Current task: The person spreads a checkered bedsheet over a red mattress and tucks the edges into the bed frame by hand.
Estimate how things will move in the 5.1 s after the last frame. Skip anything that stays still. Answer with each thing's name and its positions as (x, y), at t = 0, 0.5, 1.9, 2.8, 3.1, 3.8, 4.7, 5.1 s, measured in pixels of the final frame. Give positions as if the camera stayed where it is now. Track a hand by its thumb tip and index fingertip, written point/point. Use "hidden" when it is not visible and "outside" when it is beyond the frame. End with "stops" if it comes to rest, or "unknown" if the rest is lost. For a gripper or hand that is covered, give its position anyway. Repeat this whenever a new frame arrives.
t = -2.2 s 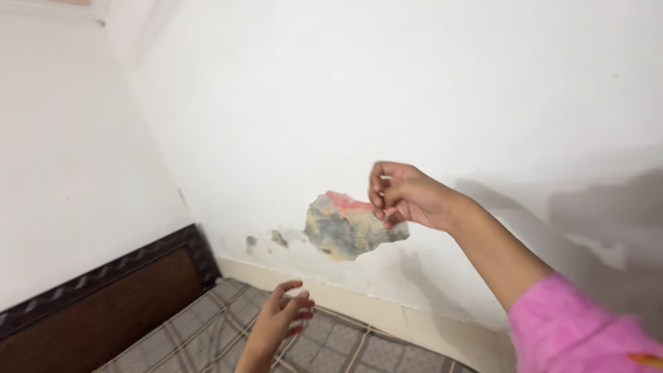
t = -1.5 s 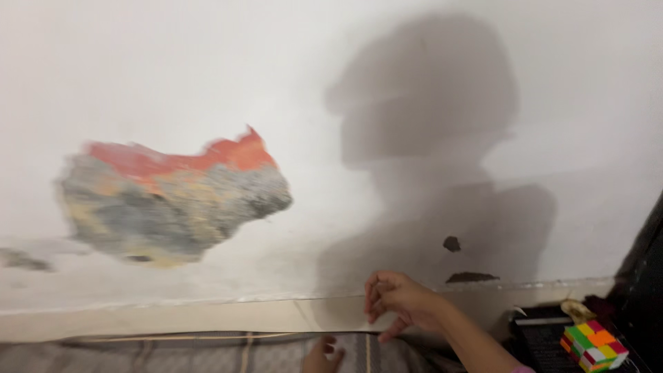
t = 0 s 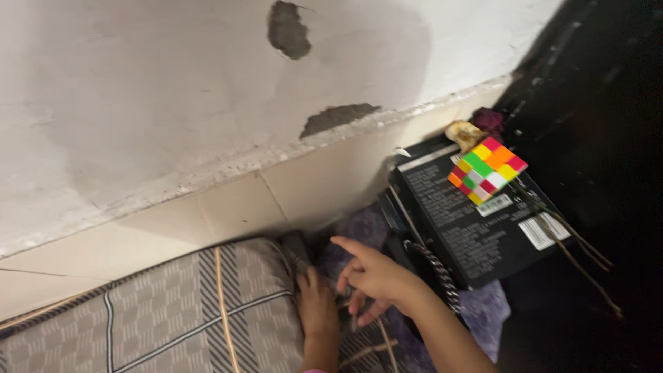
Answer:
gray checkered bedsheet: (176, 316) (188, 311) outside outside outside outside outside outside
left hand: (327, 295)/(321, 284) (356, 284)/(314, 287) outside outside outside outside outside outside
right hand: (353, 282)/(338, 242) (370, 296)/(341, 256) outside outside outside outside outside outside

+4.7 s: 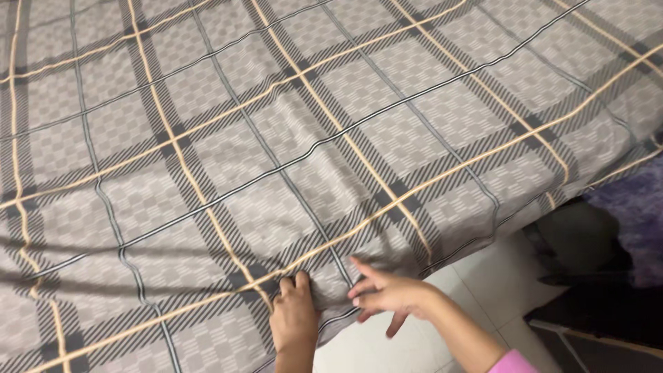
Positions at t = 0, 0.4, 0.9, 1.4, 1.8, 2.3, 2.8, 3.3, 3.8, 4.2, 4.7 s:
gray checkered bedsheet: (280, 145) (267, 161) (247, 139) (247, 139) (126, 216) (142, 197) (191, 3) stops
left hand: (314, 312)/(301, 287) (307, 306)/(309, 292) outside outside outside outside outside unknown
right hand: (357, 302)/(356, 257) (370, 314)/(347, 267) (246, 370)/(212, 332) outside outside outside outside unknown

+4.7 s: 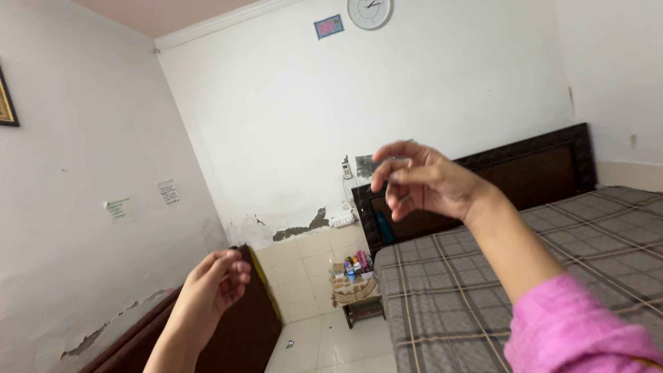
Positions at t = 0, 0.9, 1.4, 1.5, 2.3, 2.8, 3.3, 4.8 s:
left hand: (230, 259)/(242, 263) (280, 239)/(283, 241) (298, 196)/(302, 199) (301, 194)/(304, 196) (341, 175)/(343, 178) (365, 173)/(366, 175) (381, 244)/(381, 248) (387, 277)/(387, 280)
right hand: (391, 173)/(374, 161) (358, 223)/(354, 209) (360, 166)/(356, 163) (361, 158)/(358, 154) (365, 151)/(364, 149) (382, 153)/(382, 151) (397, 202)/(399, 203) (417, 262)/(424, 261)

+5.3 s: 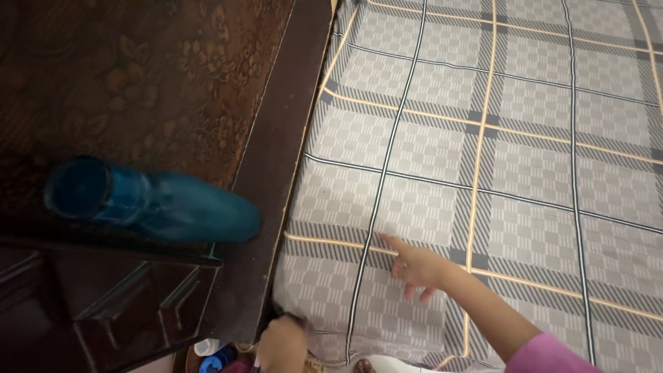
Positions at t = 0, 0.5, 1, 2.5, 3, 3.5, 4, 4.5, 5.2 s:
gray checkered bedsheet: (487, 176) (464, 187) (455, 189) (532, 151) (558, 157) outside stops
left hand: (297, 318)/(289, 327) (270, 297)/(268, 303) (268, 305)/(268, 306) (334, 273)/(333, 270) (466, 346)/(454, 300) (383, 303)/(377, 293) (298, 169)/(296, 147) unknown
right hand: (403, 273)/(383, 236) (390, 276)/(378, 240) (409, 271)/(399, 242) (470, 308)/(468, 255) (542, 307)/(544, 269) (616, 342)/(590, 276) unknown

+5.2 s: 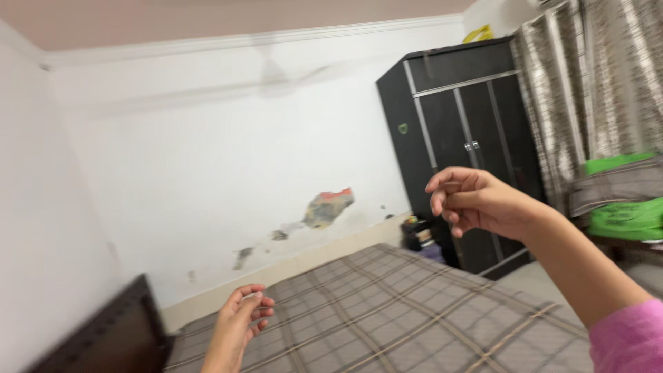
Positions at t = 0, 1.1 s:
left hand: (256, 295)/(263, 291) (376, 321)/(377, 321)
right hand: (444, 199)/(432, 192) (471, 222)/(465, 221)

